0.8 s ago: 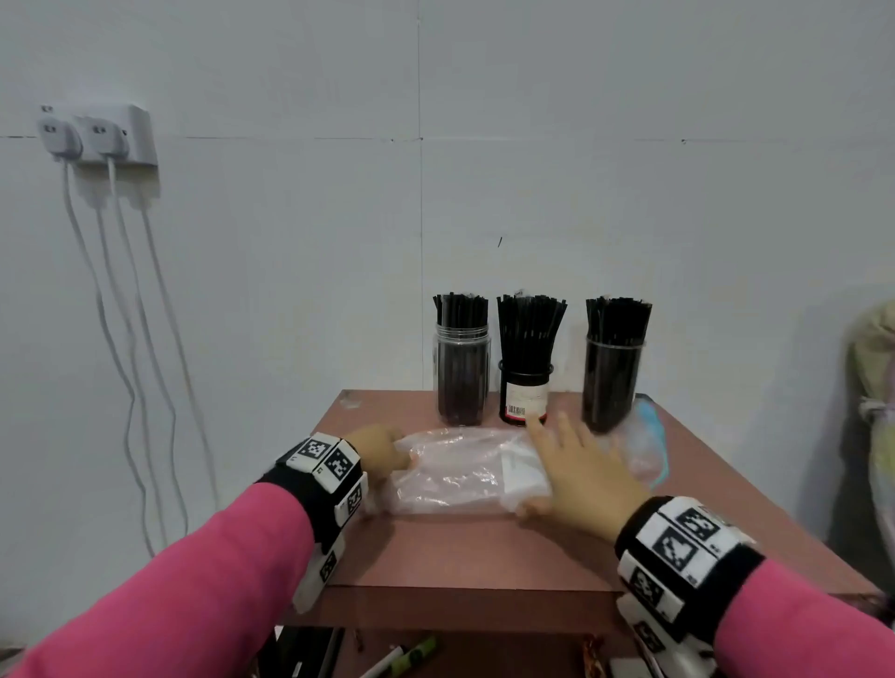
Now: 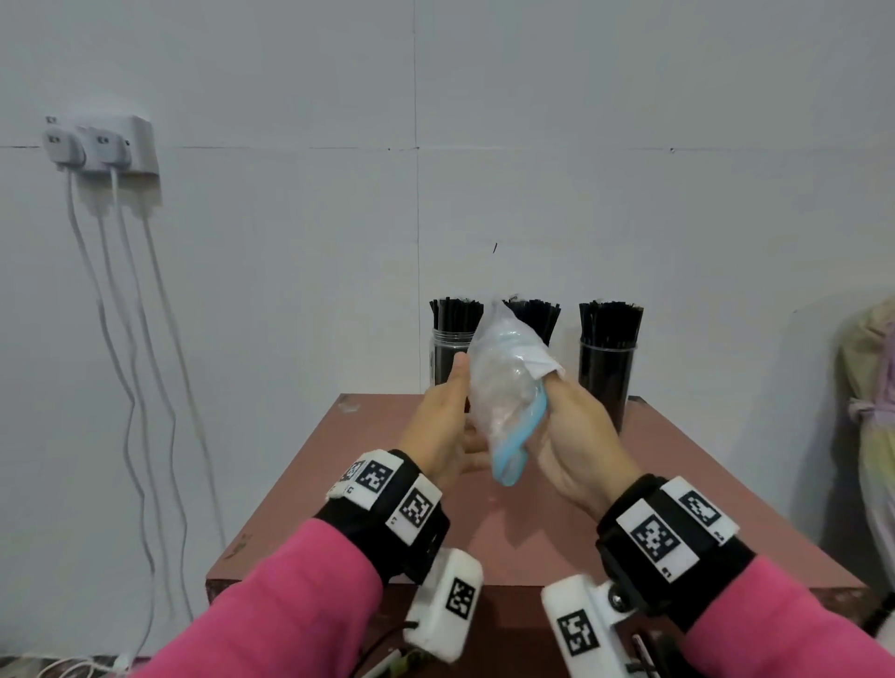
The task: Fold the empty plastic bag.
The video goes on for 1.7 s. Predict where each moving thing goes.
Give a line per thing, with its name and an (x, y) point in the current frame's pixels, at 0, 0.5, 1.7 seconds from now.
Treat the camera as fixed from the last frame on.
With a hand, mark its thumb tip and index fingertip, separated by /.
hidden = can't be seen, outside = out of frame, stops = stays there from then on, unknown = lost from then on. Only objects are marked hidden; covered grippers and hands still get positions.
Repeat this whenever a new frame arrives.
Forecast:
left hand: (468, 357)/(505, 387) (500, 388)/(490, 388) unknown
right hand: (526, 361)/(505, 350) (532, 395)/(535, 355) unknown

